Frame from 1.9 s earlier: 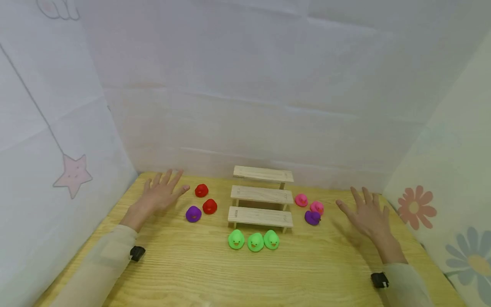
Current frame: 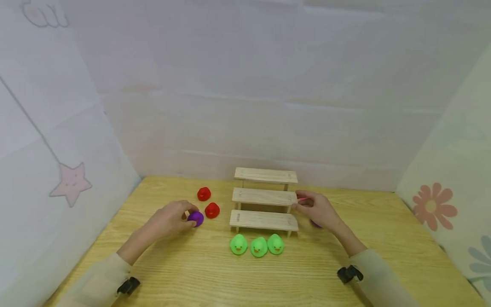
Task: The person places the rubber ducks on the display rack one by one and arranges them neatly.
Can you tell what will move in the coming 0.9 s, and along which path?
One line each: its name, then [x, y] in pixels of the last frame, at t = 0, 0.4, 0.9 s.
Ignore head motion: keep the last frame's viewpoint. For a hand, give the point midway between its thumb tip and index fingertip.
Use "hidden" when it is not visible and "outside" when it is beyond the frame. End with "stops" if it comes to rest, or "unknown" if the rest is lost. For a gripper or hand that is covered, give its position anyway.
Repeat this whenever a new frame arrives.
left hand: [190, 219] [189, 218] [190, 209]

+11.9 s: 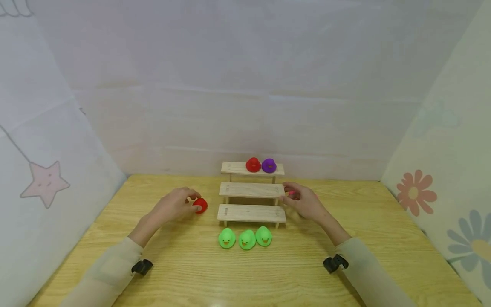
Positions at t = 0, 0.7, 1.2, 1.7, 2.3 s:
red rubber duck: [200, 206] [201, 204] [206, 187] [212, 171] [227, 165]
left hand: [194, 203] [194, 201] [201, 188] [206, 171] [220, 164]

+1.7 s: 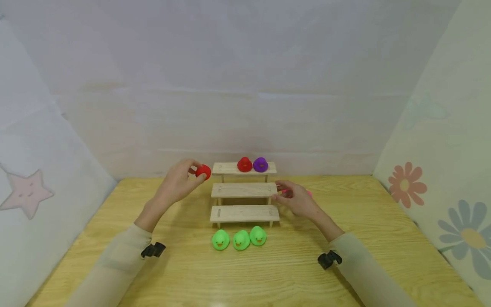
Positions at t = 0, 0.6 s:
red rubber duck: [203, 172] [218, 166]
left hand: [197, 172] [211, 165]

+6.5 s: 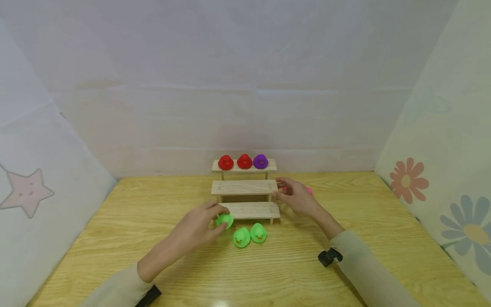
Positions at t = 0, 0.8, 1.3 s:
green rubber duck: [225, 220] [246, 199] [262, 187]
left hand: [222, 221] [241, 200] [257, 186]

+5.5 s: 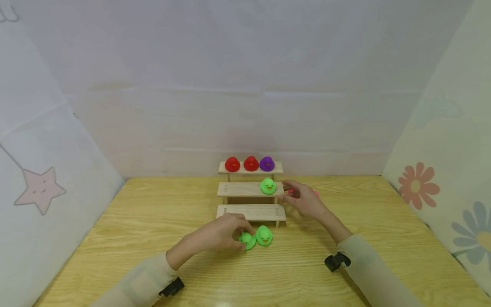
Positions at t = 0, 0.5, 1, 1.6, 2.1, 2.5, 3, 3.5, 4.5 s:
green rubber duck: [248, 240] [248, 240] [249, 228] [250, 198] [252, 187] stops
left hand: [243, 242] [243, 242] [245, 229] [246, 200] [249, 187] [249, 184] [249, 184] [248, 185] [263, 221]

